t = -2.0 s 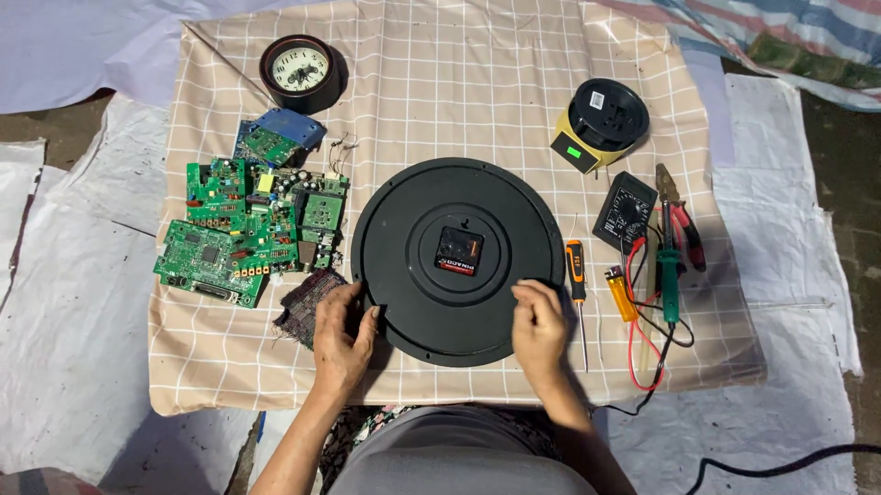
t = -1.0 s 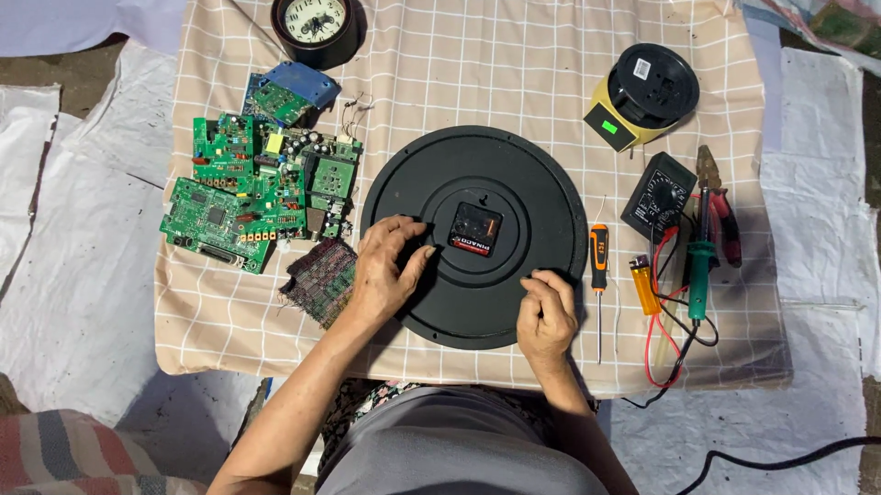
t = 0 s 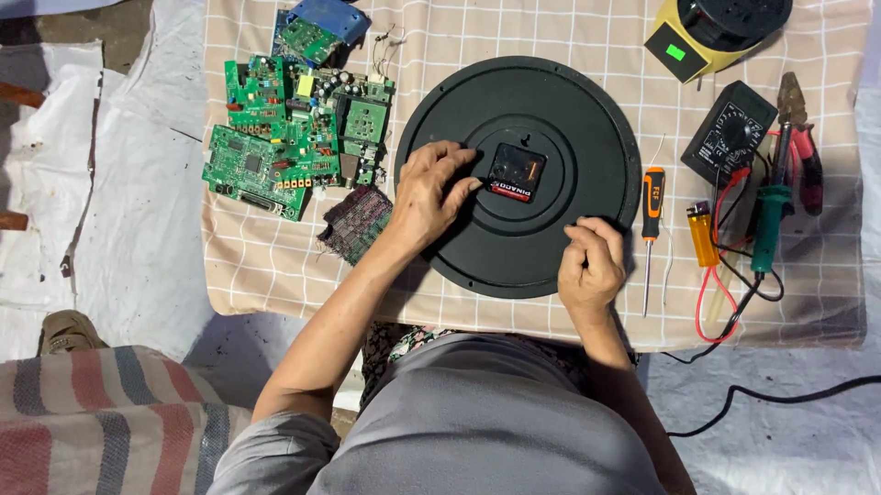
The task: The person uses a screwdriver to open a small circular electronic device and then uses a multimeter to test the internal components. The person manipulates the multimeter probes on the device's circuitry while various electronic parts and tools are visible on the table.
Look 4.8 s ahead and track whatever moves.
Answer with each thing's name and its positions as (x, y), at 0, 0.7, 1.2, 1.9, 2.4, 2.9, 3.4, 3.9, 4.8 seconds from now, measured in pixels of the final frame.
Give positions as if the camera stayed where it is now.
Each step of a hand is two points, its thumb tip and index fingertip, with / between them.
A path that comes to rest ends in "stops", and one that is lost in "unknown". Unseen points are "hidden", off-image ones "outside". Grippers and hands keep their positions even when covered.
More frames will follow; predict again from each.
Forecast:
clear plastic cover: (516, 170) (525, 168) (524, 164) (443, 49) (430, 51) stops
left hand: (478, 179)/(473, 150) (499, 180)/(516, 151) (501, 180)/(504, 162) (433, 72)/(421, 51) (419, 67)/(412, 53) (427, 195)/(418, 184) (444, 224)/(430, 204) stops
right hand: (586, 234)/(568, 228) (585, 232)/(568, 225) (586, 232)/(569, 225) (589, 238)/(573, 226) (584, 237)/(570, 226) (584, 236)/(570, 229) (762, 242)/(786, 230) (717, 221)/(751, 210) (837, 263)/(829, 258)

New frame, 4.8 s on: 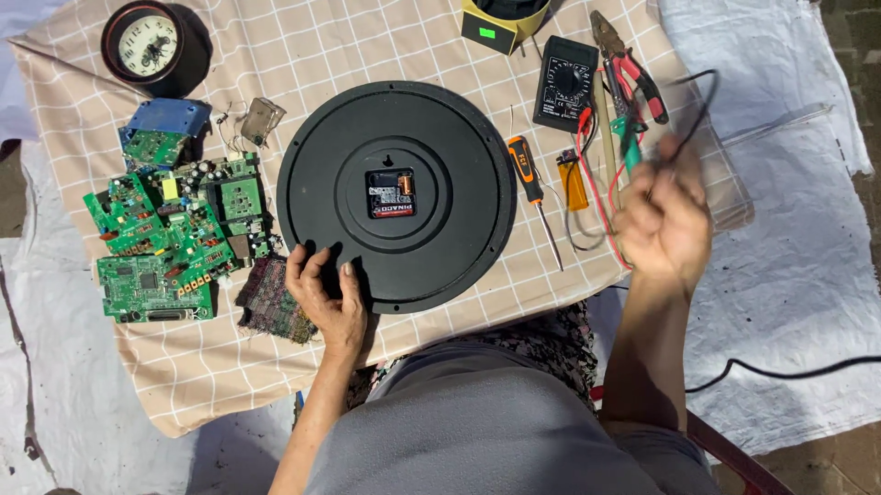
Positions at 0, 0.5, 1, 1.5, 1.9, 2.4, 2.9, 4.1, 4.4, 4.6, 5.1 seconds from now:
black multimeter probe: (629, 124) (512, 140) (462, 251) (439, 266) (415, 267) (425, 269) (426, 267) (429, 271) (424, 268) stops
left hand: (346, 266)/(326, 254) (332, 298)/(314, 288) (427, 288)/(459, 279) (395, 287)/(444, 291) (389, 286)/(423, 287) (397, 291)/(430, 293) (400, 289)/(431, 293) (406, 294)/(433, 297) (398, 292)/(422, 296) stops
right hand: (662, 170)/(652, 170) (554, 211)/(546, 195) (486, 299)/(469, 283) (575, 235)/(571, 224) (603, 201)/(609, 183) (619, 200)/(625, 182) (620, 194)/(628, 179) (549, 130)/(546, 115) (574, 124)/(580, 116) (570, 124)/(574, 111) (576, 122)/(583, 106)

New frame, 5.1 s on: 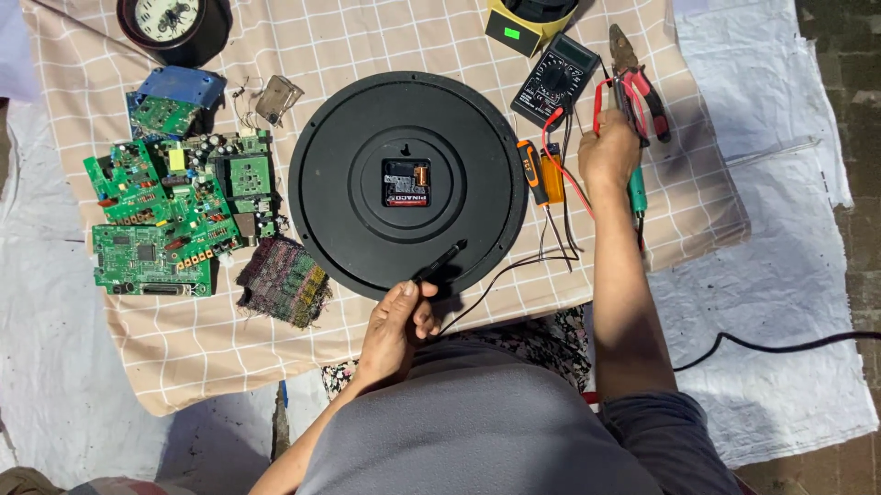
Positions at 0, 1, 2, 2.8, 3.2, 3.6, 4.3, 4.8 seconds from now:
black multimeter probe: (436, 264) (439, 263) (443, 265) (446, 266) (447, 269) (447, 268) (447, 271) (473, 267)
red multimeter probe: (597, 107) (597, 107) (597, 107) (620, 116) (604, 108) (600, 108) (609, 127) (645, 188)
green-handled soldering iron: (632, 147) (680, 150) (696, 156) stops
left hand: (413, 285)/(435, 289) (404, 283)/(439, 293) (417, 286)/(444, 293) (421, 287)/(450, 293) (426, 288)/(453, 294) (427, 288)/(451, 294) (430, 290)/(455, 296) (471, 276)/(495, 284)
right hand: (591, 133)/(599, 117) (671, 181)/(676, 171) (625, 196)/(624, 181) (719, 199)/(727, 201) (660, 208)/(661, 198) (642, 234)/(656, 223) (725, 207)/(733, 217) (533, 284)/(525, 288)

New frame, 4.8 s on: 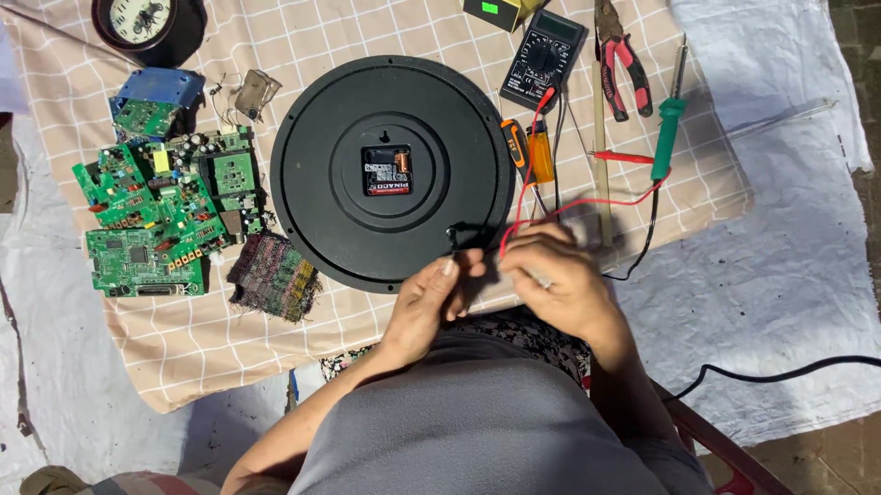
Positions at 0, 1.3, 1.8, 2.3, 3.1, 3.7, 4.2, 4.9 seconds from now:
black multimeter probe: (453, 250) (467, 235) (453, 237) (484, 236) (315, 274) (308, 314) (333, 308) (374, 284)
red multimeter probe: (622, 157) (626, 156) (603, 181) (604, 214) (431, 218) (383, 245) (361, 251) (399, 237)
green-handled soldering iron: (669, 117) (669, 117) (669, 117) (669, 117) (665, 120) (623, 122) (612, 132) (612, 132)
black multimeter: (542, 60) (542, 60) (542, 60) (542, 60) (542, 60) (542, 60) (529, 75) (569, 85)
left hand: (451, 259)/(478, 266) (501, 271)/(504, 259) (462, 256)/(481, 255) (522, 268)/(529, 268) (351, 299)/(363, 288) (369, 338)/(380, 330) (380, 326)/(393, 315) (413, 309)/(430, 297)
right hand: (513, 264)/(503, 268) (586, 197)/(578, 186) (519, 295)/(510, 290) (535, 281)/(526, 271) (649, 184)/(667, 167) (592, 152)/(601, 138) (509, 111)/(506, 100) (440, 244)/(421, 231)

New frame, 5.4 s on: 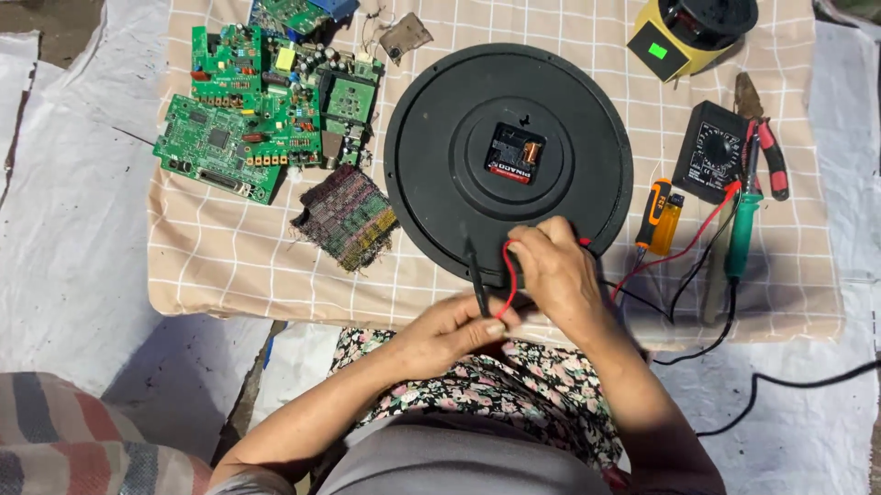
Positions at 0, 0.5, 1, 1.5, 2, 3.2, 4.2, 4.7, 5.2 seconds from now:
black multimeter probe: (476, 279) (441, 172) (478, 95) (479, 127) (475, 123) (483, 133) (483, 137) stops
red multimeter probe: (548, 243) (677, 150) (596, 132) (589, 134) (587, 135) (571, 139) (580, 145) (576, 152) (574, 153)
left hand: (497, 329)/(515, 322) (437, 190)/(444, 151) (443, 108)/(442, 91) (456, 128)/(458, 109) (458, 132)/(456, 109) (471, 135)/(473, 118) (466, 133)/(468, 123) (468, 136)/(469, 127) (455, 134)/(453, 128)
right hand: (515, 246)/(512, 235) (720, 141)/(746, 123) (660, 113)/(653, 113) (631, 125)/(649, 115) (626, 127)/(644, 114) (605, 132)/(615, 118) (623, 134)/(635, 123) (617, 136)/(629, 124) (615, 137)/(626, 125)

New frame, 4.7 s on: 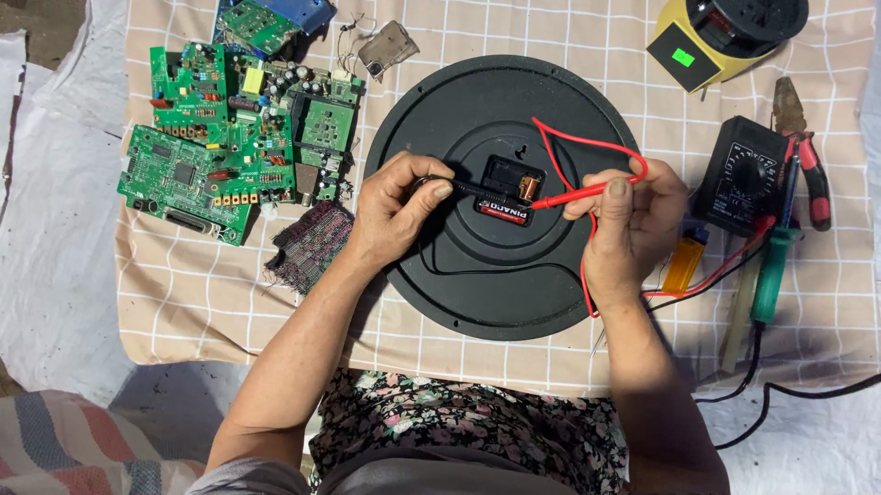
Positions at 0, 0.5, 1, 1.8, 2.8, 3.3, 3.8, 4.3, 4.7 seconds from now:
black multimeter probe: (468, 188) (461, 188) (460, 190) (462, 186) (454, 170) stops
red multimeter probe: (575, 197) (573, 197) (570, 199) (569, 196) (581, 184) (576, 180) stops
left hand: (449, 184)/(451, 172) (435, 180)/(432, 173) (441, 181)/(438, 166) (433, 176)/(430, 160) (424, 169)/(421, 153) (422, 163)/(415, 149) (426, 165)/(421, 150) stops

